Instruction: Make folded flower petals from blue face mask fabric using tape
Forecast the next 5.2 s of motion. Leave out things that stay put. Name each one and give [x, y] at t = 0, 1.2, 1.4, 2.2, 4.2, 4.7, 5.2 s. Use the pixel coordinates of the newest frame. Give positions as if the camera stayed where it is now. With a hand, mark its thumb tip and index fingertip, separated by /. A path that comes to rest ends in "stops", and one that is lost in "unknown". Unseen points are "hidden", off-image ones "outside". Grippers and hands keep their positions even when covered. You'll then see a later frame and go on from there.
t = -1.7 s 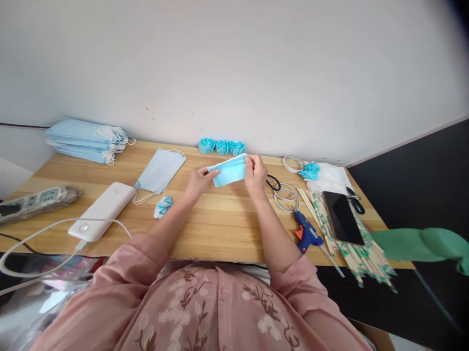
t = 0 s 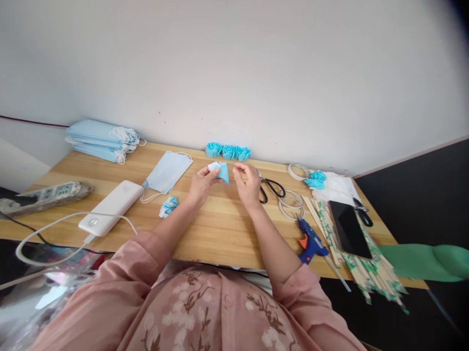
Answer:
blue and white mask fabric piece: [221, 172] [231, 175] [229, 179] [226, 185] [231, 183] stops
left hand: [222, 169]/[220, 167] [224, 168]/[224, 165] [227, 175]/[222, 180] [221, 176]/[226, 176] unknown
right hand: [235, 170]/[233, 166] [238, 167]/[233, 168] [232, 170]/[229, 172] [231, 175]/[225, 173] [234, 170]/[236, 174] [233, 171]/[236, 175] [233, 172]/[235, 165]

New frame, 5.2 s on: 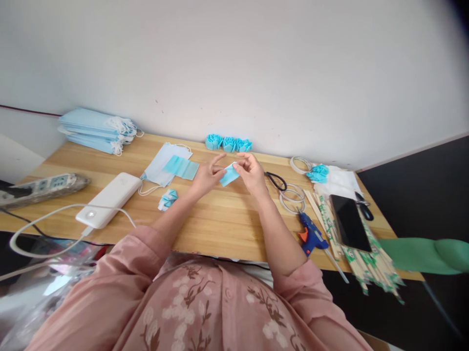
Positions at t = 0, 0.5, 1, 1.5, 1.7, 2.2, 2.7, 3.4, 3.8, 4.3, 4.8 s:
blue and white mask fabric piece: [229, 175] [228, 173] [227, 178] [228, 168] [229, 167] [235, 164] [242, 158] [225, 158] [227, 167] [227, 169] [224, 165]
left hand: [225, 172]/[225, 154] [225, 170]/[225, 157] [225, 172]/[221, 176] [229, 170]/[222, 167] [226, 168]/[219, 166] [209, 161]/[206, 156] [218, 159]/[219, 159] [226, 163]/[224, 169] [224, 165]/[223, 171] [223, 165]/[222, 170] [218, 161]/[220, 164]
right hand: [234, 165]/[236, 158] [232, 167]/[231, 171] [228, 170]/[229, 174] [236, 164]/[236, 169] [239, 162]/[239, 166] [247, 159]/[246, 165] [250, 156]/[249, 160] [227, 168]/[223, 168] [230, 167]/[235, 146] [230, 171]/[230, 150] [233, 167]/[232, 163]

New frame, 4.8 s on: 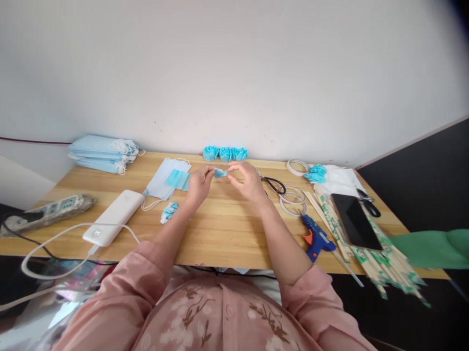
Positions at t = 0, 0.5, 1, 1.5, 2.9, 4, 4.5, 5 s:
left hand: [214, 171]/[217, 173] [216, 173]/[219, 176] [218, 175]/[221, 177] [214, 173]/[217, 177] [226, 175]/[223, 180] [224, 174]/[222, 180] [223, 173]/[223, 175] [225, 176]/[224, 173]
right hand: [229, 175]/[227, 171] [227, 179]/[224, 175] [224, 185]/[223, 182] [221, 183]/[222, 184] [237, 168]/[235, 178] [243, 165]/[233, 177] [226, 174]/[231, 181] [227, 174]/[230, 180]

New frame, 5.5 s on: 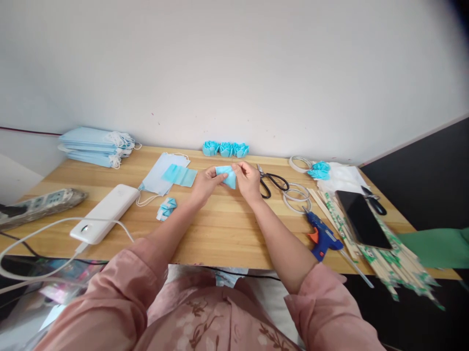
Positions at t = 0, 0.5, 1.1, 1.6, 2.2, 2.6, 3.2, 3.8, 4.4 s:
blue and white mask fabric piece: [226, 175] [220, 166] [221, 169] [226, 172] [220, 171] [210, 162] [203, 159] [204, 161] [208, 163]
large black-handled scissors: [270, 181] [270, 181] [270, 181] [270, 181] [270, 181] [258, 180] [241, 186] [236, 190] [236, 189]
left hand: [230, 174]/[226, 174] [222, 167]/[218, 167] [222, 166]/[220, 167] [226, 171]/[224, 174] [223, 169]/[219, 169] [212, 160]/[208, 161] [203, 161]/[202, 160] [203, 162]/[203, 161] [208, 163]/[208, 162]
right hand: [235, 163]/[234, 172] [224, 172]/[229, 174] [230, 167]/[230, 160] [227, 169]/[228, 164] [249, 158]/[248, 161] [263, 184]/[262, 178] [245, 171]/[227, 178] [234, 179]/[221, 184] [233, 179]/[221, 183]

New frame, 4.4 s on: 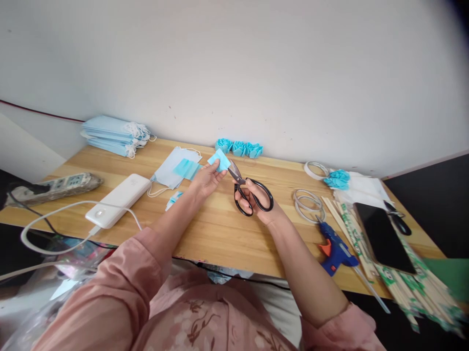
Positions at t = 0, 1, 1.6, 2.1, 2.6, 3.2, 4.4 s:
left hand: [220, 160]/[220, 160] [223, 160]/[223, 160] [223, 160]/[225, 160] [223, 161]/[224, 161] [226, 159]/[225, 160] [229, 160]/[226, 161] [231, 163]/[230, 163]

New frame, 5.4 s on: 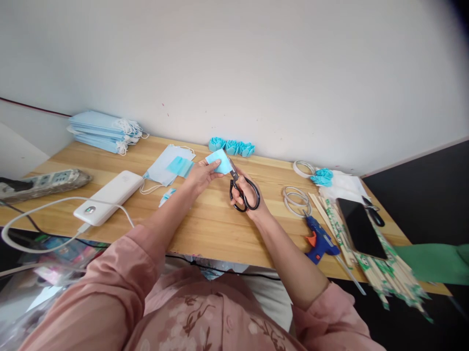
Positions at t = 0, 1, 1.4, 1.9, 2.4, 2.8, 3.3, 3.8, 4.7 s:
left hand: [223, 160]/[222, 160] [224, 159]/[222, 162] [225, 160]/[224, 161] [225, 160]/[224, 162] [225, 159]/[224, 162] [224, 159]/[222, 162] [225, 159]/[223, 163] [229, 164]/[228, 168] [229, 165]/[229, 167]

